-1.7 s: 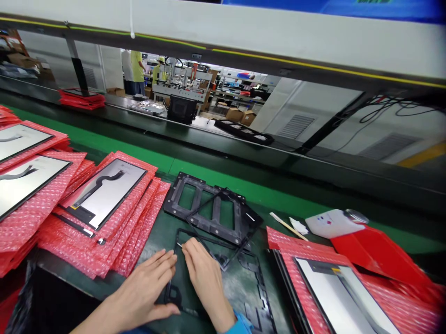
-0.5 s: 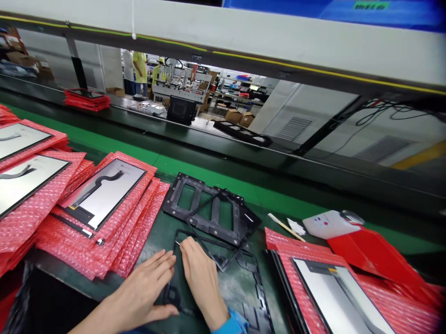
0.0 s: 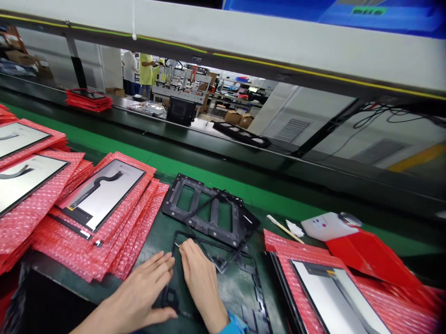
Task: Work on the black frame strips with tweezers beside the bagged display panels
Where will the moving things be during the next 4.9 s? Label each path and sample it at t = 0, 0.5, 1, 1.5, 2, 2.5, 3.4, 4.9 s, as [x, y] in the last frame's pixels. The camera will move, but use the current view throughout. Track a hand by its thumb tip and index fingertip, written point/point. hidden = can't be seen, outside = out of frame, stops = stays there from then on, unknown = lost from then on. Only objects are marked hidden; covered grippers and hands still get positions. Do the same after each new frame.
metal tweezers: [177, 245] [177, 246] [177, 249] [177, 249] [177, 244] [178, 248] [177, 245] [189, 254]
right hand: [185, 250]/[182, 257] [184, 251]/[181, 258] [185, 252]/[181, 259] [184, 252]/[180, 259] [185, 250]/[182, 257] [184, 251]/[181, 257] [185, 250]/[181, 256] [193, 258]/[189, 264]

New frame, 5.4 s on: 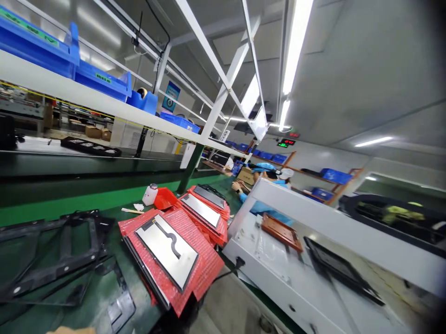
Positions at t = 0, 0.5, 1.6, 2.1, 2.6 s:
metal tweezers: outside outside outside [125, 258] [113, 252]

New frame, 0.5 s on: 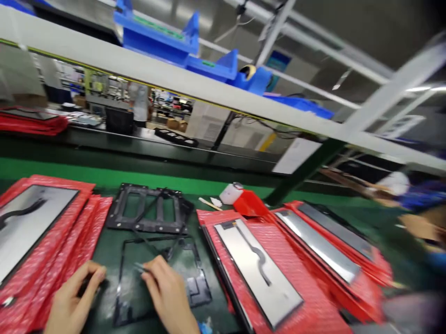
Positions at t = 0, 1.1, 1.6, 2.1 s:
metal tweezers: [141, 268] [128, 265] [205, 248] [195, 236]
right hand: [146, 276]/[141, 272] [136, 275]/[133, 263] [212, 252]/[207, 251] [206, 236]/[202, 232]

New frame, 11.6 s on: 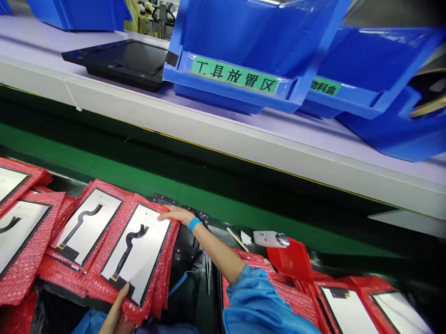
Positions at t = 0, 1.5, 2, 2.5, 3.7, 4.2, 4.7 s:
thin black plastic frame strips: [187, 260] [261, 316] [253, 328] [206, 239] [203, 252] stops
stack of display panels in red bubble bags: [137, 254] hidden hidden [140, 258] [135, 255] [126, 253] [122, 250]
right hand: [159, 217]/[156, 210] [279, 307]/[276, 305] [273, 276]/[268, 277] [223, 228]/[223, 231] [163, 252]/[161, 256] [173, 253]/[173, 257] [157, 245]/[156, 249]

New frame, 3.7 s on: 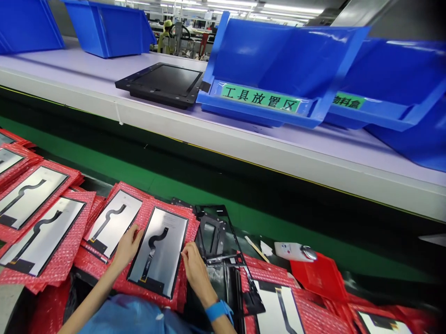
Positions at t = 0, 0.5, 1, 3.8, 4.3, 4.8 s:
stack of display panels in red bubble bags: [160, 252] [152, 249] [148, 247] [163, 248] [153, 243] [131, 242]
left hand: [143, 230]/[139, 236] [140, 230]/[142, 226] [134, 227]/[134, 228] [150, 235]/[145, 226] [149, 247]/[145, 224] [110, 224]/[114, 215]
right hand: [185, 252]/[183, 256] [196, 254]/[195, 258] [179, 246]/[178, 249] unknown

